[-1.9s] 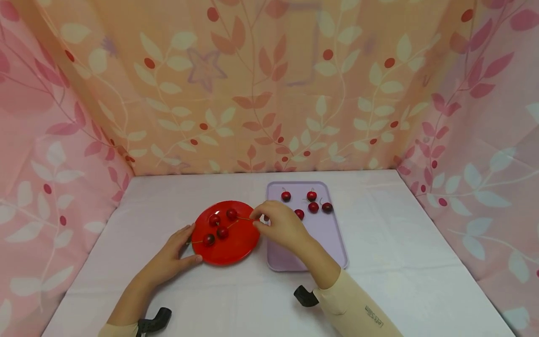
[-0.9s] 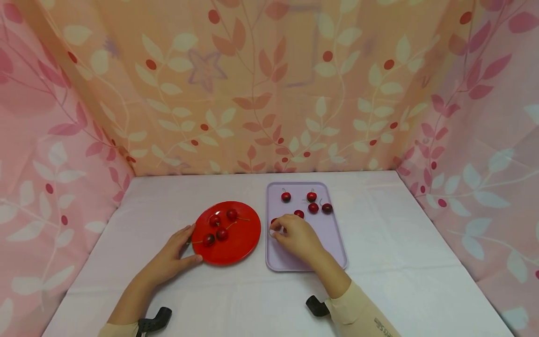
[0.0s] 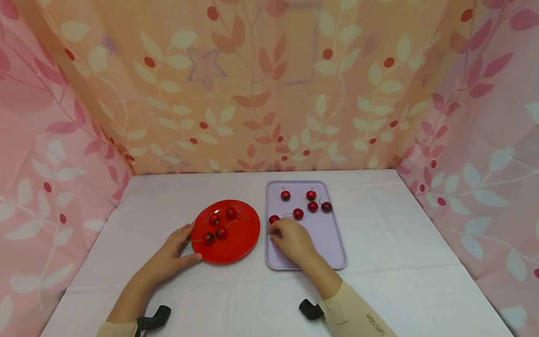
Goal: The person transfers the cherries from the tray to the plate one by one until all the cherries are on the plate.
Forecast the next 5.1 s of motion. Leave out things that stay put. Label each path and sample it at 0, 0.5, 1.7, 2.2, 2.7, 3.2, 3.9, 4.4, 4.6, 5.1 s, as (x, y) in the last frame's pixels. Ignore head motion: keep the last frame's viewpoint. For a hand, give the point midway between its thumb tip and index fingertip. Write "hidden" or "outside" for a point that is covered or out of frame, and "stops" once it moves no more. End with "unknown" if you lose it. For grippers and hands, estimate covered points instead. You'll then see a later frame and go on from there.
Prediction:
red cherry: (274, 220) (274, 220) (261, 222) (245, 218) (240, 222) (239, 227) (238, 235) stops
right hand: (269, 236) (270, 234) (259, 220) (241, 213) (236, 216) (235, 220) (250, 219) (273, 223) (280, 223) (287, 220)

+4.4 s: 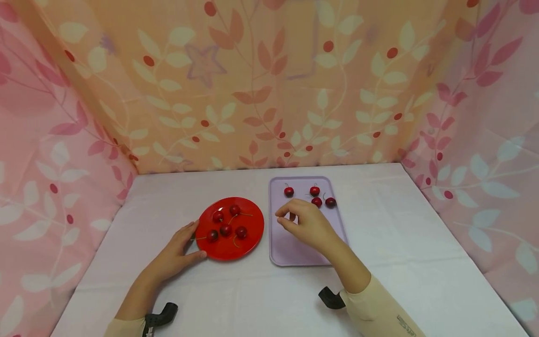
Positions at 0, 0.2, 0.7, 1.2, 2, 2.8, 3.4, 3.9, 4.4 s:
red cherry: (302, 210) (302, 210) (302, 210) (302, 210) hidden (296, 214) (286, 223) stops
right hand: (276, 220) (283, 220) (290, 216) (291, 207) (288, 213) (287, 209) (286, 217) stops

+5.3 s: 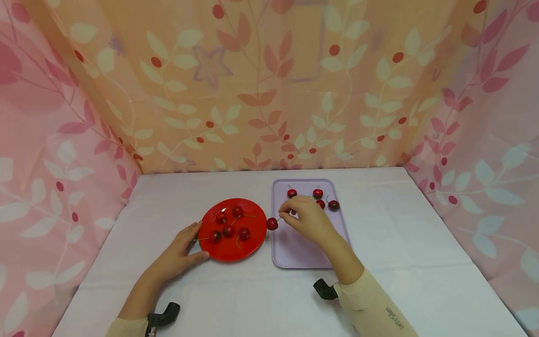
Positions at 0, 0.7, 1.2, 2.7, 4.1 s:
red cherry: (272, 224) (254, 218) (246, 217) stops
right hand: (280, 216) (261, 208) (251, 209) (265, 208) (308, 198)

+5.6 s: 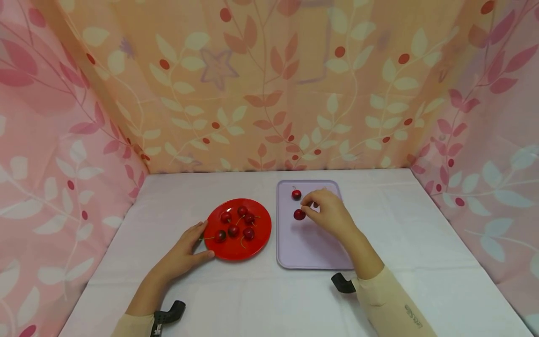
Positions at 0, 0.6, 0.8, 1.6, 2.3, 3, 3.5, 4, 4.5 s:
red cherry: (300, 214) (292, 222) (287, 225) (262, 237) (236, 241) (227, 241) stops
right hand: (303, 208) (296, 215) (293, 217) (269, 232) (242, 234) (233, 236) (237, 238) (252, 230) (261, 228)

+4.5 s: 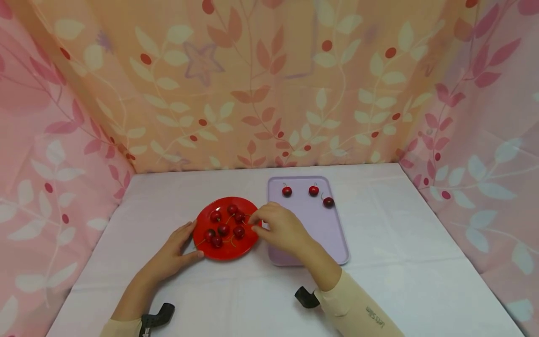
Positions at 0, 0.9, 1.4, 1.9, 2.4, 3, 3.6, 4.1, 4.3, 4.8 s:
dark red cherry: (328, 202) (328, 202) (328, 202) (328, 202) (327, 202) (322, 203) (315, 202) (313, 206) (317, 204) (306, 213)
right hand: (250, 228) (284, 197) (321, 182) (326, 189) (323, 195) (324, 196) (324, 194) (320, 195) (318, 197) (308, 201)

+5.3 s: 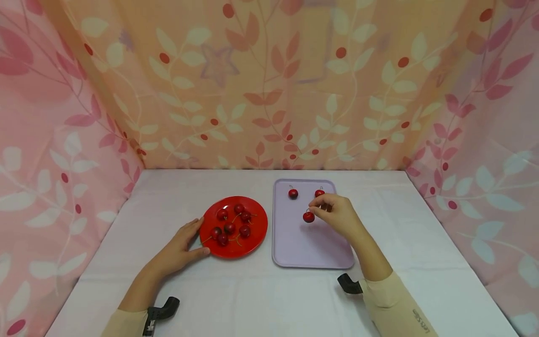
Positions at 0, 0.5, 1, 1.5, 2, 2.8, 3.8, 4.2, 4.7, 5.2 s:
dark red cherry: (308, 216) (299, 222) (284, 221) (267, 218) (247, 213) (238, 222) stops
right hand: (309, 209) (300, 216) (285, 214) (265, 212) (244, 206) (241, 217) (265, 214) (272, 215) (289, 204) (306, 192)

